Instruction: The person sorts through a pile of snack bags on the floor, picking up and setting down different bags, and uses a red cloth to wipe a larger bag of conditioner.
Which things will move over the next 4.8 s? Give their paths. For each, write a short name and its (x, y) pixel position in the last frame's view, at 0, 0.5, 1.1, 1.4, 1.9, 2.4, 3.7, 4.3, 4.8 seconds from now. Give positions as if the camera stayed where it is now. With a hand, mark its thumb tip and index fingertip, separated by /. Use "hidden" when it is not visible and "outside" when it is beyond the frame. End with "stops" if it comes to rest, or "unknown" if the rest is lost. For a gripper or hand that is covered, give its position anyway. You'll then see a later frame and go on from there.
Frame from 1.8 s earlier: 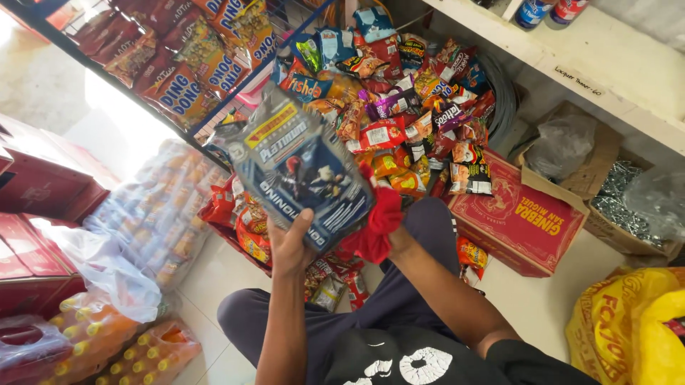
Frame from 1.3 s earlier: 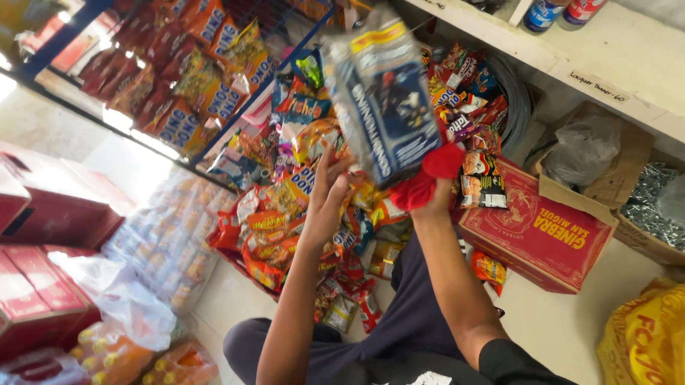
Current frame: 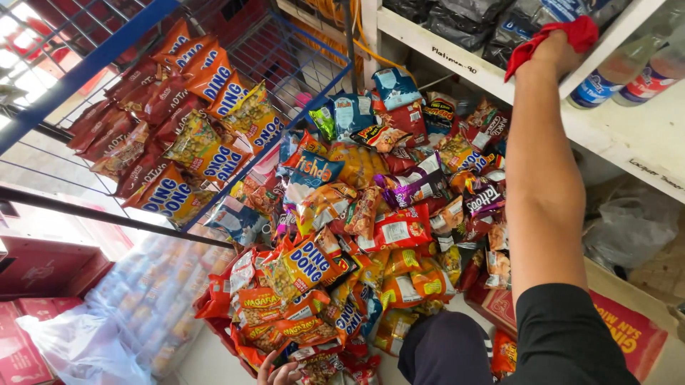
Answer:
grey Platinum conditioning bag: (541, 19) hidden hidden hidden hidden hidden hidden outside outside
red cloth: (551, 41) (539, 54) (428, 247) (417, 317) (334, 331) (259, 344) (255, 361) outside outside
orange Ding Dong snack bag: (301, 267) (301, 267) (301, 267) (301, 267) (246, 301) (200, 346) outside outside outside
left hand: (284, 356)/(272, 347) (286, 365)/(277, 350) (307, 260)/(293, 243) (305, 234)/(260, 206) (247, 310)/(235, 289) (204, 337)/(221, 332) outside/(138, 367) outside outside
right hand: (555, 33)/(573, 29) (552, 31)/(556, 30) (441, 225)/(416, 224) (426, 301)/(409, 277) (337, 320)/(322, 310) (246, 371)/(242, 303) (236, 383)/(235, 309) outside/(223, 332) outside/(204, 357)

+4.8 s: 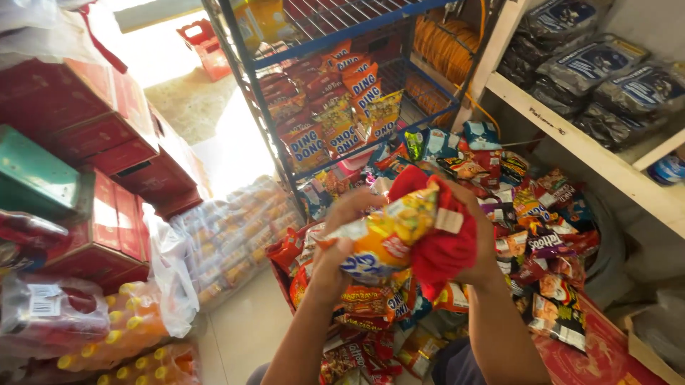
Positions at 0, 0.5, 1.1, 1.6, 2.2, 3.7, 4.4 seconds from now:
red cloth: (441, 237) (370, 264) (408, 250) (493, 195) (459, 221) (402, 238) (357, 266)
orange Ding Dong snack bag: (383, 235) (359, 181) (381, 202) (454, 236) (412, 226) (361, 209) (325, 206)
left hand: (344, 240)/(363, 193) (334, 206)/(344, 170) (375, 233)/(362, 170) (432, 294)/(429, 221) (391, 280)/(377, 202) (369, 235)/(348, 183) (310, 205)/(300, 173)
right hand: (421, 246)/(442, 184) (354, 285)/(358, 254) (384, 271)/(375, 240) (454, 249)/(427, 224) (415, 234)/(412, 203) (379, 252)/(406, 202) (347, 295)/(356, 235)

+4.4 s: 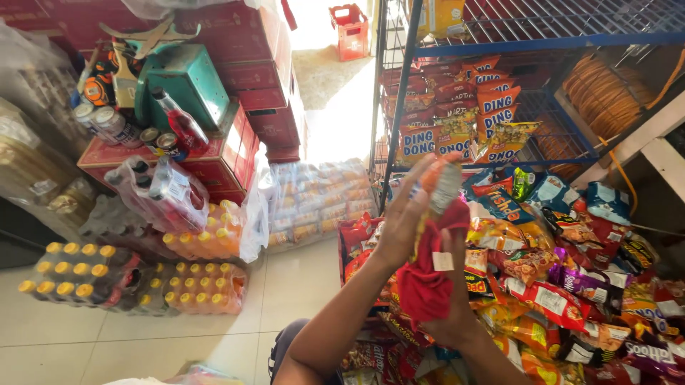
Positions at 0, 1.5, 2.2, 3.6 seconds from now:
red cloth: (432, 267) (545, 230) (536, 264) (546, 261)
orange Ding Dong snack bag: (437, 195) (491, 243) (492, 233) (509, 244)
left hand: (417, 190)/(419, 156) (496, 266)/(493, 208) (481, 270)/(464, 210) (489, 265)/(474, 220)
right hand: (409, 289)/(448, 237) (464, 353)/(492, 330) (478, 255)/(502, 228) (498, 258)/(511, 238)

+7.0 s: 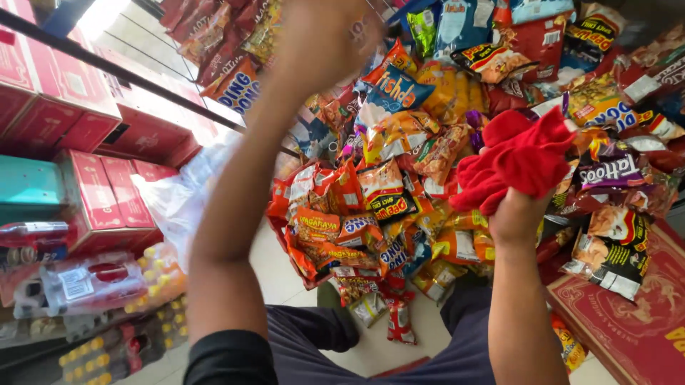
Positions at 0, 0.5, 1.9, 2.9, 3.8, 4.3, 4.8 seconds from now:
red cloth: (514, 158) (524, 162) (513, 169) (306, 257) (344, 228) (341, 242) (335, 263)
orange Ding Dong snack bag: hidden hidden hidden (289, 236) (319, 262) (299, 244) (295, 248)
yellow-orange snack bag with white label: (398, 135) (387, 151) (399, 160) stops
left hand: (398, 62)/(399, 37) (392, 135)/(388, 124) (460, 208)/(449, 200) (290, 247)/(302, 216) (292, 267)/(292, 232) (275, 272)/(261, 235) (247, 250)/(274, 246)
right hand: (508, 157)/(516, 134) (535, 158)/(536, 136) (530, 166)/(529, 143) (294, 285)/(295, 230) (333, 233)/(328, 199) (324, 252)/(329, 235) (320, 270)/(322, 242)

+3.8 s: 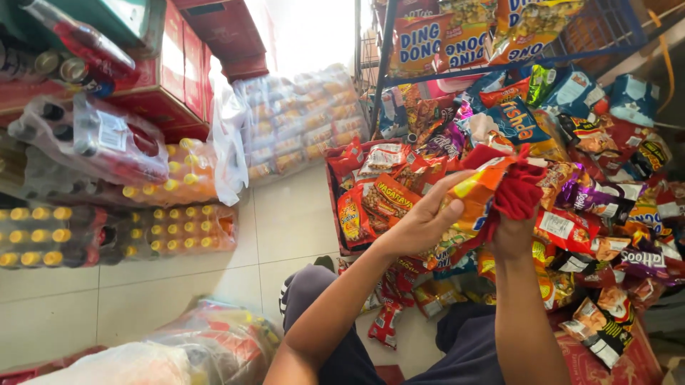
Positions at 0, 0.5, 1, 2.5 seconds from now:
red cloth: (512, 190) (483, 203) (452, 220) (460, 194)
orange Ding Dong snack bag: (471, 209) (455, 185) (432, 188) (433, 185)
left hand: (457, 200)/(465, 171) (451, 195)/(430, 159) (403, 166)/(416, 177) (403, 163)/(426, 156)
right hand: (502, 189)/(502, 159) (456, 206)/(468, 193) (431, 221)/(448, 197) (433, 210)/(434, 202)

